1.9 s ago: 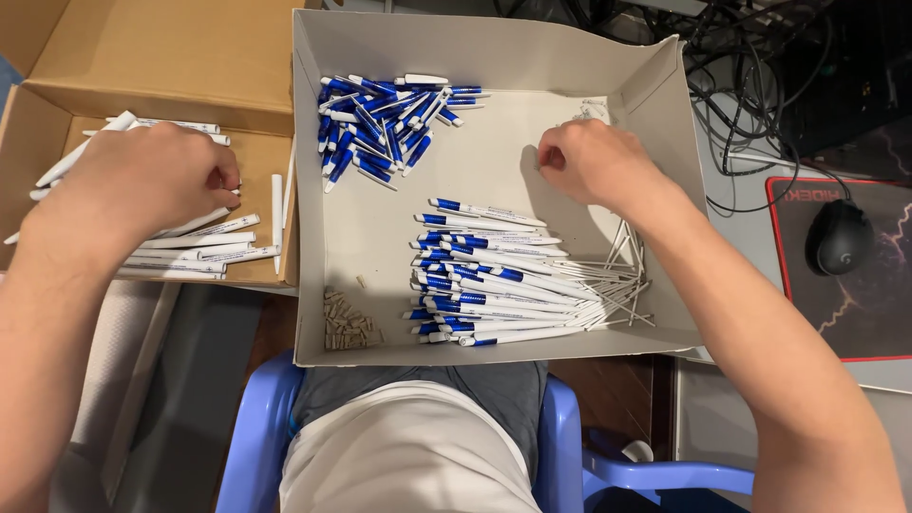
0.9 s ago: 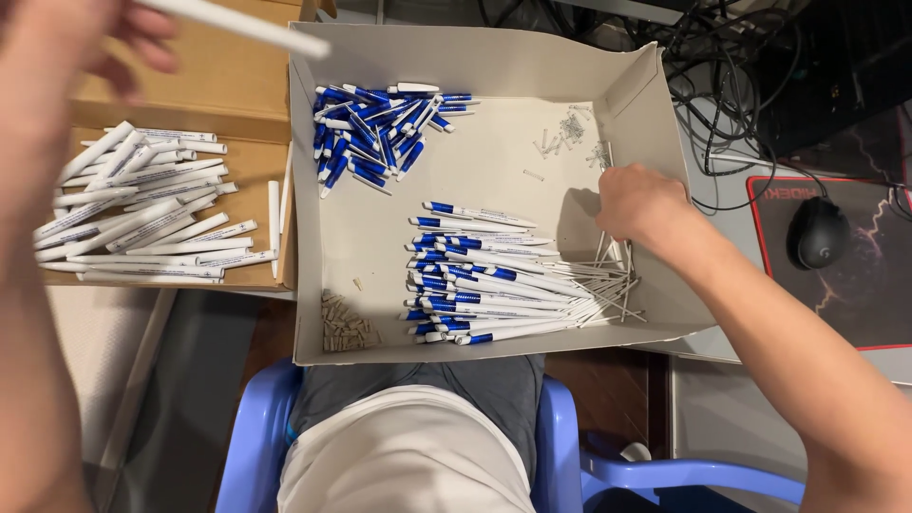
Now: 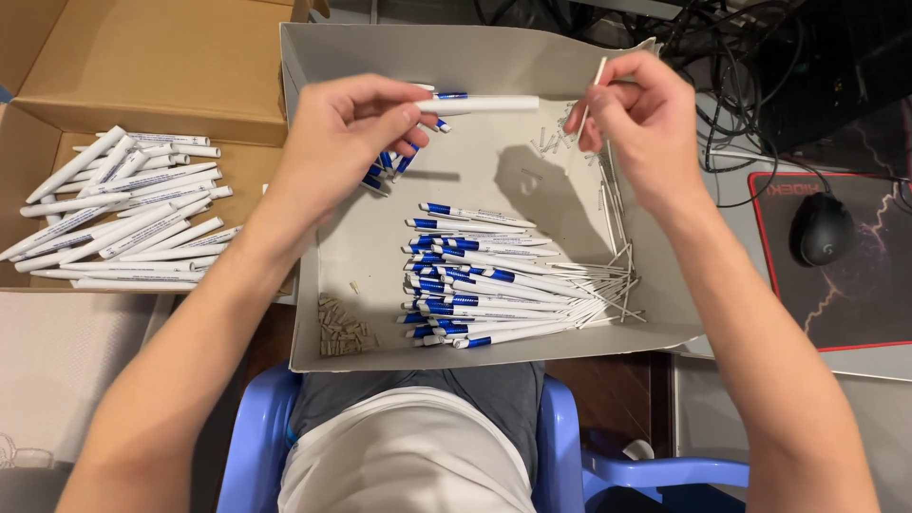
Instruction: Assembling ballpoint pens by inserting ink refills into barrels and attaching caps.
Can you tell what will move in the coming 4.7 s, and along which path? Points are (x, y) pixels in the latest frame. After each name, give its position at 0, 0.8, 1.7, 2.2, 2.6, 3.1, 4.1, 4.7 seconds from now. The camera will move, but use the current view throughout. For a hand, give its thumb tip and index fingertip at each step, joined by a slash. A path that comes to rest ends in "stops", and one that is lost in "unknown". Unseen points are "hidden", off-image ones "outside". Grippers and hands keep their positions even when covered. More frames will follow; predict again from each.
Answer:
white pen barrel: (467, 105) (456, 107) (497, 159) (459, 121) (475, 137) (472, 117) (455, 125) (426, 147)
thin white ink refill: (590, 100) (600, 84) hidden hidden hidden hidden (506, 161) (496, 160)
left hand: (418, 112)/(432, 97) (406, 117)/(420, 104) (452, 196)/(473, 182) (435, 179)/(451, 168) (431, 177)/(453, 165) (435, 170)/(451, 144) (438, 116)/(445, 107) (470, 173)/(462, 163)
right hand: (592, 89)/(600, 95) (626, 75)/(632, 79) (552, 142)/(513, 114) (548, 178)/(538, 161) (548, 182)/(544, 181) (555, 136)/(527, 126) (520, 173)/(505, 176) (514, 159)/(512, 164)

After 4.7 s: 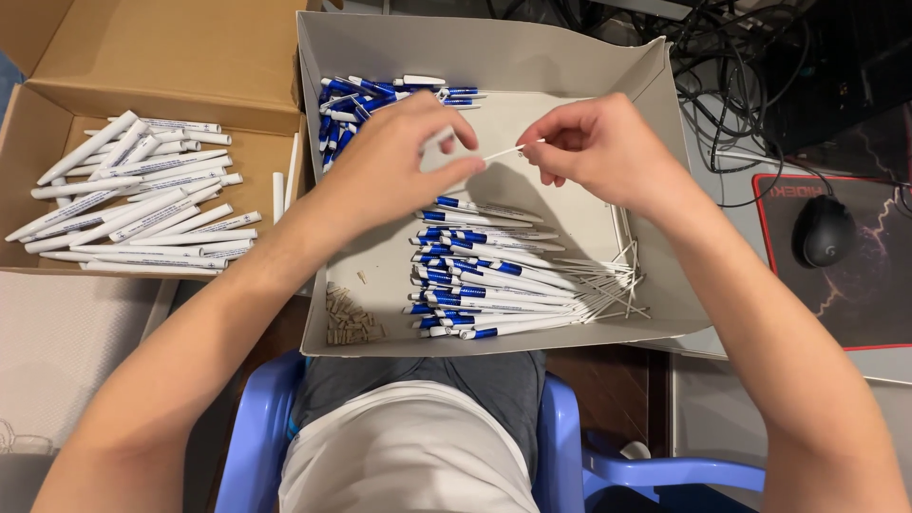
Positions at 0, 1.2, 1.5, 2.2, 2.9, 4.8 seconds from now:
white pen barrel: (439, 138) (392, 124) (397, 126) (410, 124) (426, 161) (490, 108)
thin white ink refill: (507, 152) (427, 85) (435, 99) (445, 116) (459, 163) (554, 89)
tiny metal spring: hidden hidden (496, 144) (492, 152) (495, 179) hidden
left hand: (482, 164)/(474, 155) (450, 91)/(445, 96) (453, 107)/(450, 110) (467, 131)/(469, 138) (483, 180)/(493, 174) (462, 119)/(474, 106)
right hand: (524, 152)/(522, 157) (501, 149)/(498, 154) (498, 154)/(499, 157) (497, 162)/(499, 162) (498, 174)/(496, 202) (566, 78)/(560, 89)

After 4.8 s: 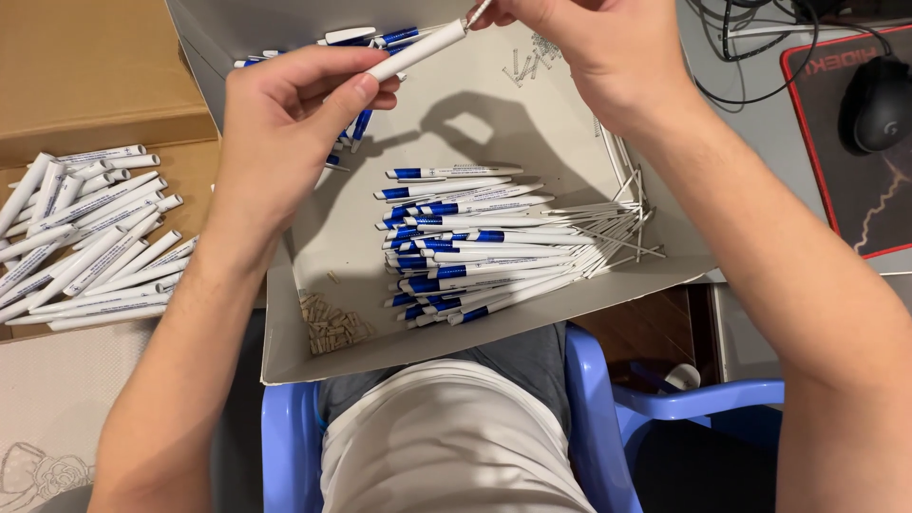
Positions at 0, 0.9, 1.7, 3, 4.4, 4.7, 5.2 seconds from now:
white pen barrel: (408, 57) (423, 86) (350, 52) (447, 88) (448, 98) (458, 86) (468, 77)
thin white ink refill: (479, 11) (460, 29) hidden hidden hidden hidden hidden
small beige click mechanism piece: hidden hidden hidden hidden (400, 116) (407, 100) (409, 83)
left hand: (376, 80)/(389, 59) (399, 123)/(398, 107) (363, 88)/(368, 57) (299, 197)/(304, 199) (391, 109)/(377, 117) (348, 126)/(338, 121) (326, 145)/(328, 148)
right hand: outside/(487, 10) (474, 34)/(443, 8) (453, 107)/(449, 122) (431, 72)/(428, 79) (407, 114)/(418, 135) (412, 103)/(414, 122) (416, 77)/(413, 110)

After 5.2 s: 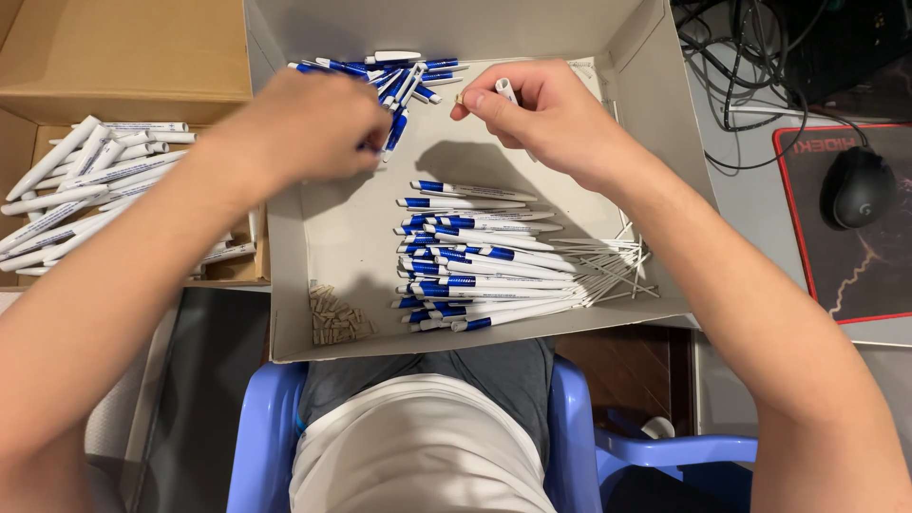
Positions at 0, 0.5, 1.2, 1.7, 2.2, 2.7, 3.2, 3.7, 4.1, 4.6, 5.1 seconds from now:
white pen barrel: (512, 103) (517, 102) (525, 94) (516, 92) (516, 101) (507, 119) (504, 128) (511, 126) (507, 131) (491, 117) (492, 136)
blue pen cap with white clip: (388, 140) (399, 59) (422, 110) (441, 133) (443, 142) (444, 159) (445, 160) (440, 150) (437, 154) (425, 111) (422, 116)
small beige click mechanism piece: (459, 100) (460, 92) (468, 96) (462, 105) (460, 125) hidden hidden hidden hidden hidden hidden
left hand: (364, 146)/(363, 150) (392, 58)/(390, 40) (423, 121)/(445, 98) (436, 147)/(443, 123) (436, 159)/(435, 140) (444, 180)/(444, 165) (444, 179)/(441, 163) (437, 166)/(433, 150) (433, 160)/(443, 152) (417, 121)/(434, 96) (420, 123)/(426, 100)
right hand: (466, 95)/(457, 124) (468, 93)/(455, 108) (469, 104)/(477, 96) (462, 114)/(455, 102) (457, 129)/(460, 125) (450, 156)/(455, 151) (450, 164)/(452, 154) (458, 150)/(447, 145) (454, 158)/(454, 157) (486, 132)/(443, 116) (488, 152)/(470, 127)

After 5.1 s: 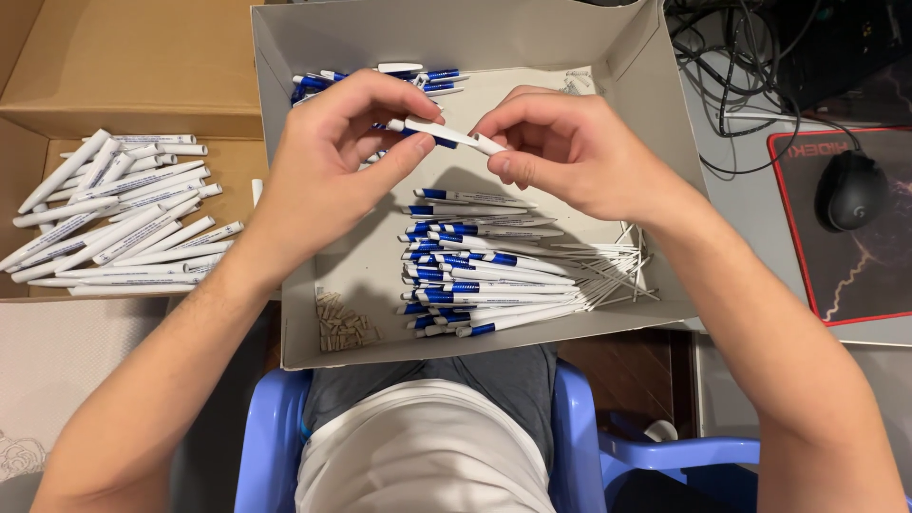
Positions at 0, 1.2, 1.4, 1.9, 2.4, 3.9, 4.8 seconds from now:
white pen barrel: (494, 150) (510, 154) (511, 148) (516, 148) (516, 145) (505, 127) (509, 127)
blue pen cap with white clip: (428, 133) (437, 162) (436, 160) (428, 156) (429, 155) (426, 138) (423, 134)
left hand: (426, 139)/(431, 117) (439, 174)/(442, 156) (438, 175)/(440, 154) (434, 170)/(435, 149) (434, 167)/(435, 146) (430, 155)/(441, 122) (429, 150)/(439, 121)
right hand: (490, 165)/(473, 142) (492, 167)/(491, 156) (489, 158)/(484, 154) (499, 160)/(493, 153) (502, 157)/(499, 149) (514, 118)/(500, 130) (509, 130)/(512, 133)

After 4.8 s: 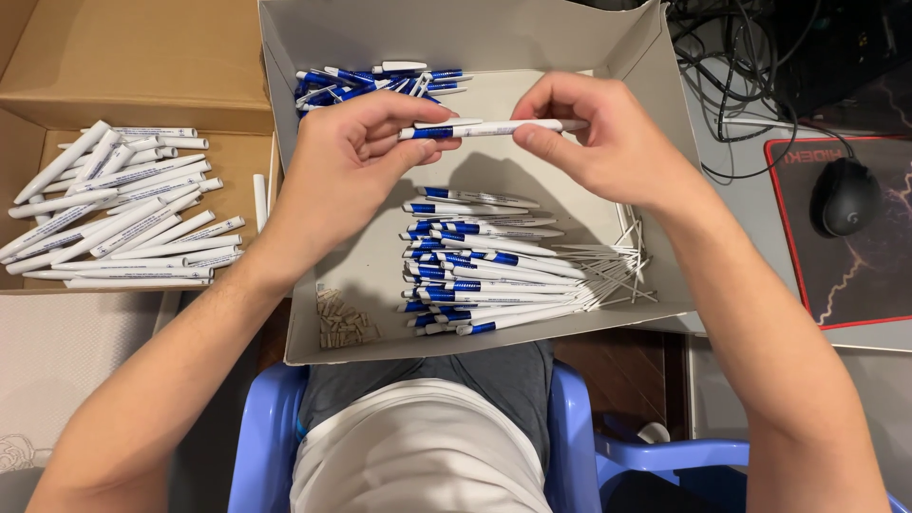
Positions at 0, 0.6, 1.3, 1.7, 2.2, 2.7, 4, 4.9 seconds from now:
white pen barrel: (516, 127) (508, 133) (503, 131) (500, 129) (482, 154) (467, 193) hidden (484, 181)
blue pen cap with white clip: (430, 133) (432, 135) (424, 130) (419, 127) (394, 153) (416, 159) (424, 182) (416, 181)
left hand: (436, 148)/(447, 119) (438, 149)/(449, 121) (431, 143)/(445, 115) (428, 143)/(439, 114) (406, 172)/(417, 139) (424, 202)/(412, 160) (384, 179)/(382, 175) (377, 178)/(384, 179)
right hand: (515, 130)/(517, 133) (513, 125)/(512, 151) (528, 104)/(511, 142) (521, 118)/(519, 157) (610, 13)/(551, 83) (481, 224)/(416, 148) (488, 222)/(444, 188) (560, 122)/(556, 131)

